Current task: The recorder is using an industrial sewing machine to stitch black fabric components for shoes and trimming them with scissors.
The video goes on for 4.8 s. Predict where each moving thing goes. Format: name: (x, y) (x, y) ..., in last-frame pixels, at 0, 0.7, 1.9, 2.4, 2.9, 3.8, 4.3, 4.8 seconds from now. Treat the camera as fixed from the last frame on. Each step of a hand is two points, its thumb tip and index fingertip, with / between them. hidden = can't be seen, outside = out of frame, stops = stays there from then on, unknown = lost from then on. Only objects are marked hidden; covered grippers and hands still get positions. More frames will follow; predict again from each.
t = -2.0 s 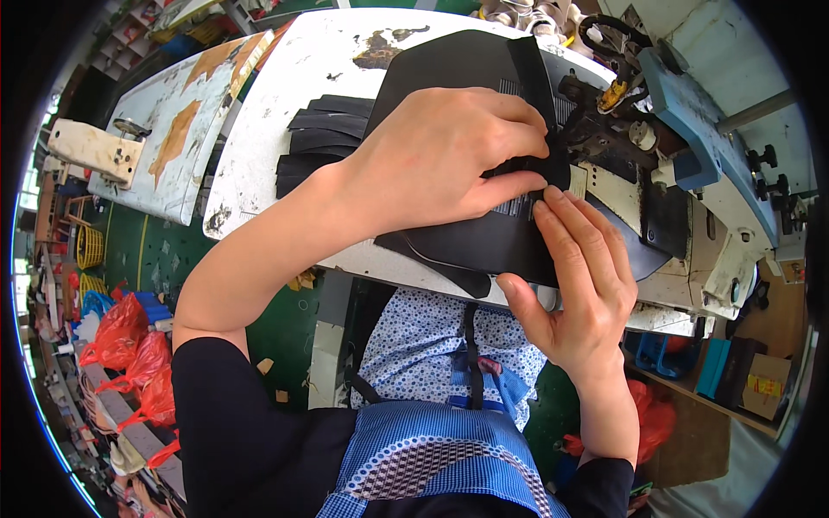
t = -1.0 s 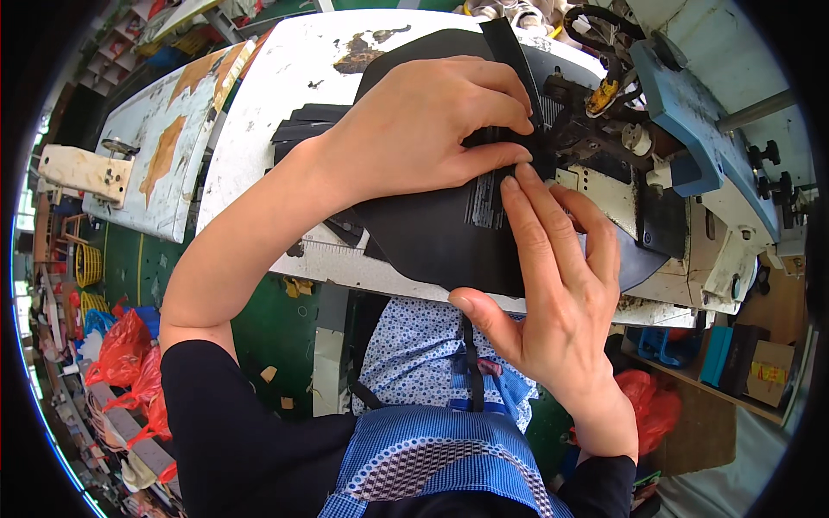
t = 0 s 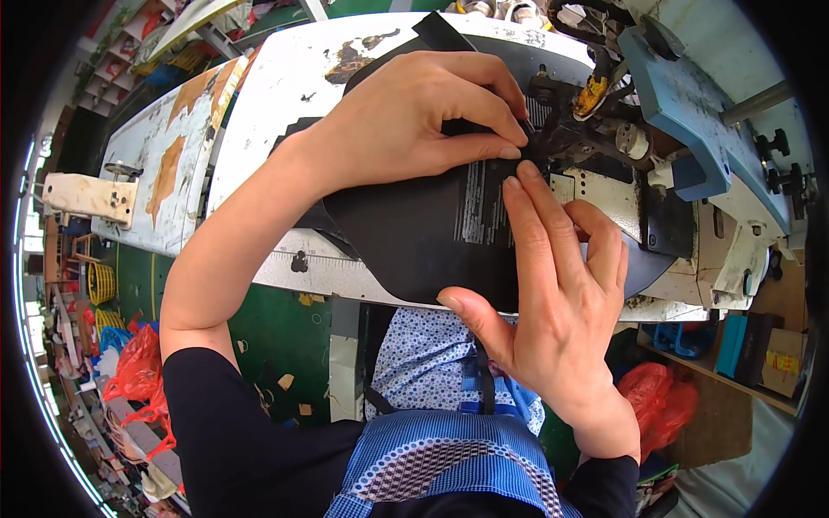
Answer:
black fabric strip: (479, 71) (429, 107) (541, 222) (542, 236) (573, 237) (547, 239) (546, 234) (546, 225)
left hand: (497, 152)/(517, 144) (498, 139)/(502, 129) (504, 193)/(515, 169) (517, 219)/(528, 196) (511, 226)/(519, 192) (521, 222)/(528, 192) (523, 217)/(531, 186) (523, 214)/(522, 176)
right hand: (447, 291)/(525, 187) (472, 281)/(538, 199) (560, 279)/(562, 256) (550, 310)/(548, 290) (607, 272)/(609, 253) (557, 312)/(548, 290) (554, 307)/(545, 287) (533, 307)/(545, 270)

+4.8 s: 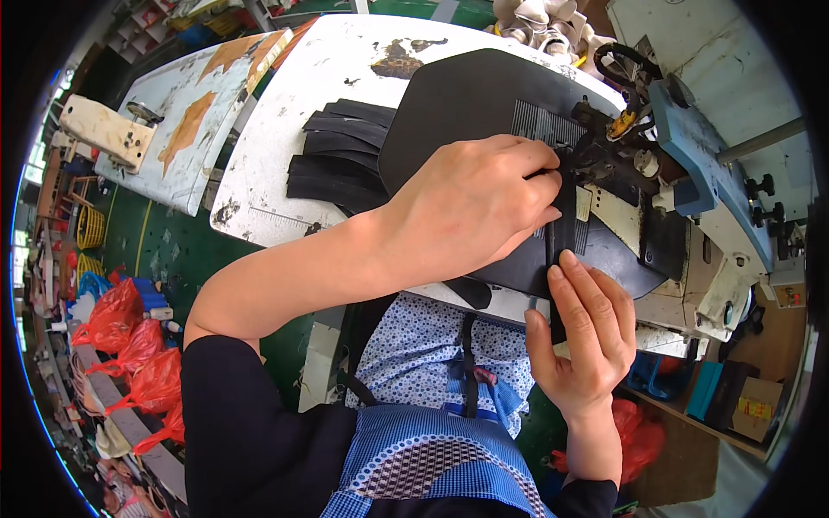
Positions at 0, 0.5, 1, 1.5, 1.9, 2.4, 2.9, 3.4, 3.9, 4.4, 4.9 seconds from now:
black fabric strip: (562, 231) (565, 203) (565, 174) (561, 143) (558, 97) (551, 76) (328, 116) (398, 246) hidden hidden hidden
black fabric strip: (459, 285) (459, 285) (459, 285) (459, 285) (459, 285) (459, 285) (459, 285) (459, 285) (459, 285) (437, 279) (566, 355)
left hand: (544, 218)/(548, 186) (544, 221)/(549, 188) (542, 215)/(547, 175) (541, 178)/(543, 140) (540, 134)/(542, 98) (548, 91)/(560, 64) (315, 157)/(325, 123) (390, 257)/(399, 226) (500, 240)/(503, 229) (413, 286)/(425, 265) (508, 268)/(546, 253)
right hand: (539, 304)/(557, 269) (536, 287)/(560, 253) (536, 271)/(562, 231) (529, 252)/(559, 212) (521, 248)/(559, 195) (522, 249)/(560, 195) (542, 255)/(550, 231) (501, 342)/(499, 333) (523, 330)/(524, 323) (483, 306)/(482, 297) (540, 341)/(561, 315)

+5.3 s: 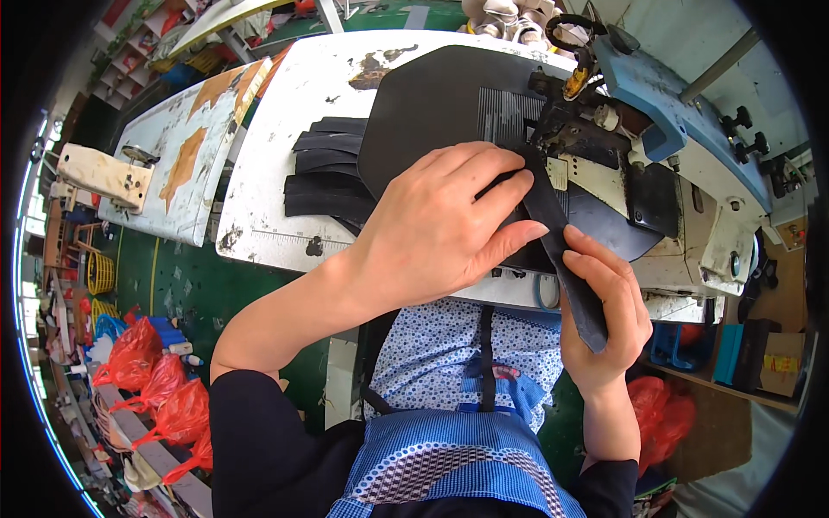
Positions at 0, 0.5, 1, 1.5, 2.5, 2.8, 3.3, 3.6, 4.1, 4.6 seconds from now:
black fabric strip: (562, 249) (555, 232) (502, 227) (484, 239) (477, 241) (476, 243) (478, 246) (477, 247) (475, 249) (482, 245)
blue-handled scissors: (548, 287) (548, 287) (548, 287) (565, 284) (628, 254) (633, 249) (628, 245) (624, 243) (632, 237) (614, 234)
left hand: (525, 235)/(525, 179) (534, 235)/(526, 166) (470, 198)/(471, 166) (462, 171)/(465, 144) (483, 175)/(486, 145) (489, 174)/(478, 144) (484, 172)/(478, 144) stops
right hand: (566, 279)/(572, 254) (560, 275)/(564, 247) (556, 333)/(561, 319) (572, 284)/(587, 262) (615, 269)/(630, 274) (626, 266)/(649, 258) (619, 258)/(638, 251) (618, 264)/(647, 251) (633, 264)/(661, 248) (624, 260)/(652, 241)

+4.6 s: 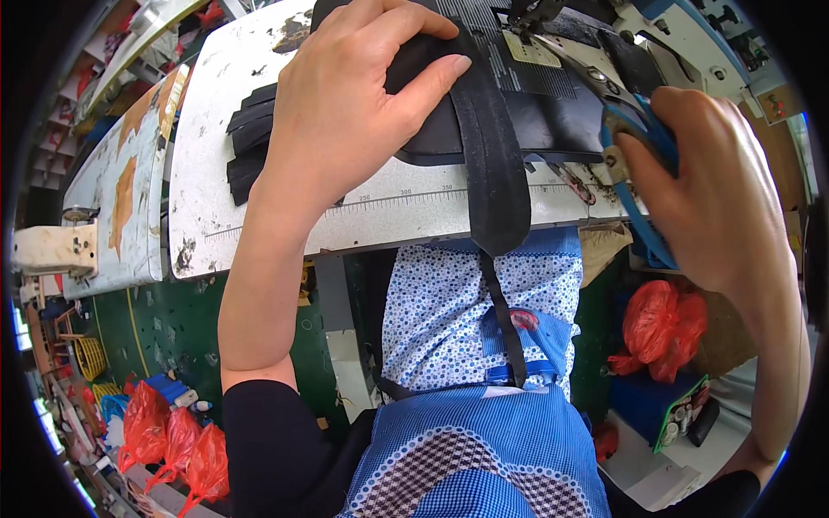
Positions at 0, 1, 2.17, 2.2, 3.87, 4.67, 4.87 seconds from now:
black fabric strip: (490, 136) (479, 134) (492, 135) (484, 134) (455, 126) (501, 115) (511, 111)
blue-handled scissors: (622, 114) (613, 125) (608, 161) (614, 184) hidden (492, 169) (492, 169)
metal tweezers: (574, 183) (574, 183) (574, 183) (574, 183) (668, 165) (570, 39) (571, 34)
left hand: (458, 61)/(431, 41) (448, 66)/(438, 35) (454, 65)/(444, 35) (446, 67)/(437, 37) (393, 69)/(411, 13) (455, 38)/(409, 38) (458, 37)/(414, 41)
right hand: (642, 140)/(664, 114) (614, 143)/(641, 140) (626, 200)/(647, 181) (624, 230)/(645, 208) (677, 186)/(659, 191) (572, 33)/(600, 90) (575, 34)/(606, 80)

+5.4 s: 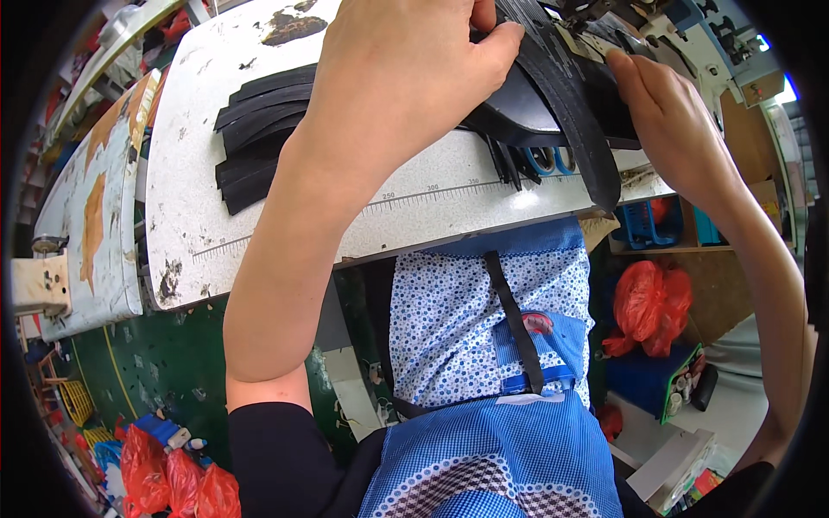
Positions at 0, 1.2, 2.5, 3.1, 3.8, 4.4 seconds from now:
black fabric strip: (567, 97) (518, 142) (513, 146) (572, 128) (607, 126) (587, 131)
metal tweezers: (598, 52) (590, 88) (618, 209) hidden hidden hidden
left hand: (500, 29)/(455, 31) (465, 112)/(498, 47) (486, 115)/(501, 78) (544, 120)/(545, 72) (554, 110)/(555, 70) (547, 93)/(549, 58)
right hand: (614, 62)/(620, 84) (607, 107)/(626, 121) (615, 219)/(623, 220) (617, 215)/(622, 194) (615, 169)/(611, 118) (600, 188)/(582, 133)

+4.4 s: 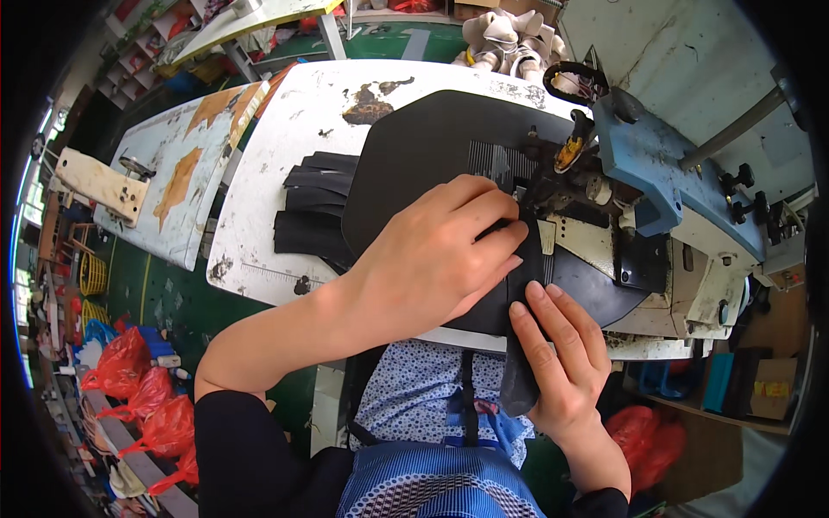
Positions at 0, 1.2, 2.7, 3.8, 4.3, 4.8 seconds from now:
black fabric strip: (526, 304) (522, 287) (521, 205) (508, 156) (504, 139) (460, 132)
left hand: (504, 262)/(518, 231) (504, 248)/(513, 218) (498, 253)/(509, 216) (482, 217)/(505, 210) (488, 214)/(507, 206) (491, 209)/(510, 202)
right hand: (525, 352)/(519, 306) (520, 340)/(520, 290) (486, 335)/(513, 278) (456, 326)/(501, 247) (453, 317)/(506, 240) (464, 309)/(517, 233)

